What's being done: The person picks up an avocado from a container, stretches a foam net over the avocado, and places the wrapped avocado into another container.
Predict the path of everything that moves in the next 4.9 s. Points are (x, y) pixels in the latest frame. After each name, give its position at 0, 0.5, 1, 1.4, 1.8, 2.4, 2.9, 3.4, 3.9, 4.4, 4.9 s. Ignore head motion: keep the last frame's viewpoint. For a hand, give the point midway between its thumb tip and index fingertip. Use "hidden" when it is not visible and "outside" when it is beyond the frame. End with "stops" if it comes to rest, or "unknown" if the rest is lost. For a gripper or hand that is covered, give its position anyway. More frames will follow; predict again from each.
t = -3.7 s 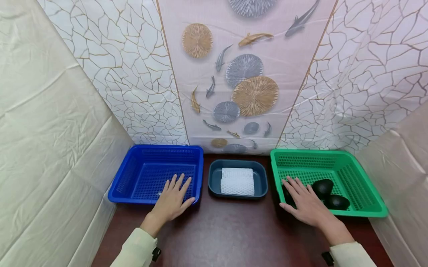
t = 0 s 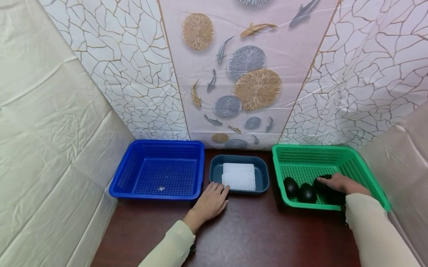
dark avocado: (323, 183) (322, 181) (318, 178) (316, 177) (319, 172) (316, 171) (312, 170) (305, 172) (293, 179) (283, 187) (269, 197)

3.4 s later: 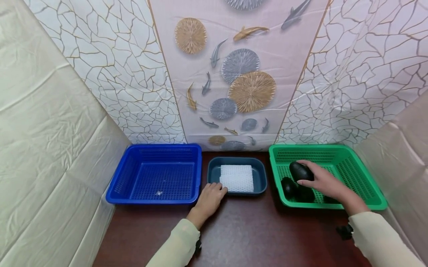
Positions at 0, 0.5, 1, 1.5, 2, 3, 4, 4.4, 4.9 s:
dark avocado: (302, 172) (289, 180) (280, 188) (266, 198) (259, 209) (260, 219) (260, 216) stops
left hand: (228, 191) (227, 190) (227, 190) (227, 190) (228, 191) (228, 191) (228, 191) (227, 191) (233, 182)
right hand: (300, 170) (288, 177) (277, 185) (263, 194) (258, 206) (261, 215) (259, 212) (260, 209) (259, 197)

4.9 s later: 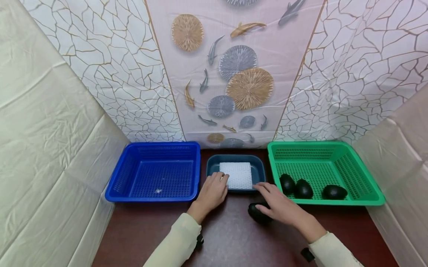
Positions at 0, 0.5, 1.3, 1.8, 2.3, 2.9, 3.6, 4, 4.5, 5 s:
white foam net sleeve: (235, 178) (235, 178) (236, 178) (238, 177) (241, 177) (242, 180) (243, 180) (242, 184) (240, 186) (239, 186)
left hand: (231, 180) (238, 176) (236, 178) (237, 174) (240, 171) (241, 171) (249, 171) (250, 172) (242, 166) (241, 167)
right hand: (257, 194) (255, 182) (255, 177) (258, 176) (259, 175) (256, 179) (257, 180) (256, 180) (256, 186) (256, 186)

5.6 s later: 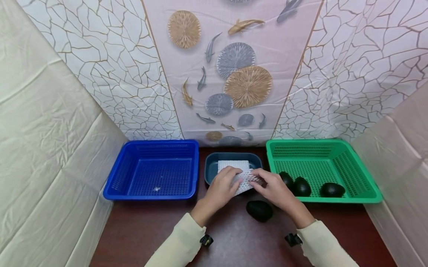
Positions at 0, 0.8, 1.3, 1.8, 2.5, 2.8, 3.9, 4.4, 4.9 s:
white foam net sleeve: (241, 182) (239, 184) (239, 185) (239, 180) (240, 183) (238, 178) (233, 180) (231, 181) (228, 182)
left hand: (246, 175) (241, 170) (238, 170) (243, 172) (249, 181) (244, 178) (235, 179) (233, 180) (231, 180)
right hand: (254, 179) (256, 187) (257, 186) (257, 181) (257, 183) (256, 180) (258, 204) (262, 208) (264, 208)

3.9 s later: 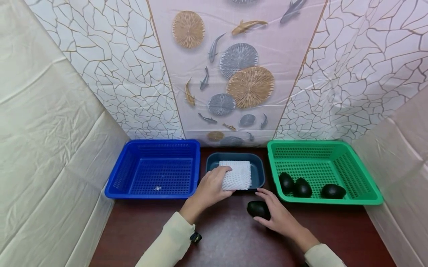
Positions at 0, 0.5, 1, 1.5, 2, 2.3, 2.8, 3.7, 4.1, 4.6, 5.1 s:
dark avocado: (259, 211) (260, 211) (261, 211) (258, 205) (264, 191) (263, 184) (256, 183) (246, 186) (243, 188) stops
white foam net sleeve: (234, 179) (232, 181) (229, 182) (228, 180) (228, 179) (229, 179) (232, 182) (236, 186) (238, 188) stops
left hand: (237, 179) (235, 180) (232, 180) (231, 178) (230, 178) (231, 178) (235, 181) (241, 184) (243, 186) stops
right hand: (259, 204) (263, 209) (265, 208) (262, 203) (268, 190) (268, 184) (262, 182) (254, 186) stops

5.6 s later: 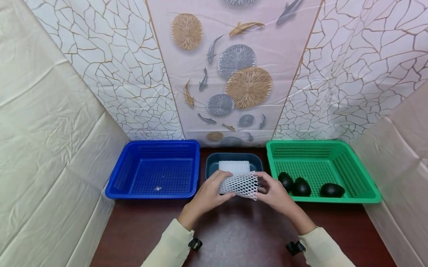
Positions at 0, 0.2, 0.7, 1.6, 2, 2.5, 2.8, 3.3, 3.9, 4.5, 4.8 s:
dark avocado: (241, 185) (241, 185) (239, 188) (230, 183) (209, 174) (189, 163) (178, 162) (178, 168) (180, 172) (183, 176) (183, 176)
white foam net sleeve: (239, 185) (240, 185) (239, 188) (232, 183) (211, 172) (191, 162) (179, 162) (178, 172) (180, 176) (183, 179) (183, 178)
left hand: (238, 183) (241, 184) (243, 186) (237, 181) (218, 171) (196, 161) (186, 159) (183, 164) (186, 171) (189, 175) (188, 174)
right hand: (256, 183) (254, 183) (251, 185) (246, 182) (241, 183) (225, 185) (212, 189) (202, 196) (200, 199) stops

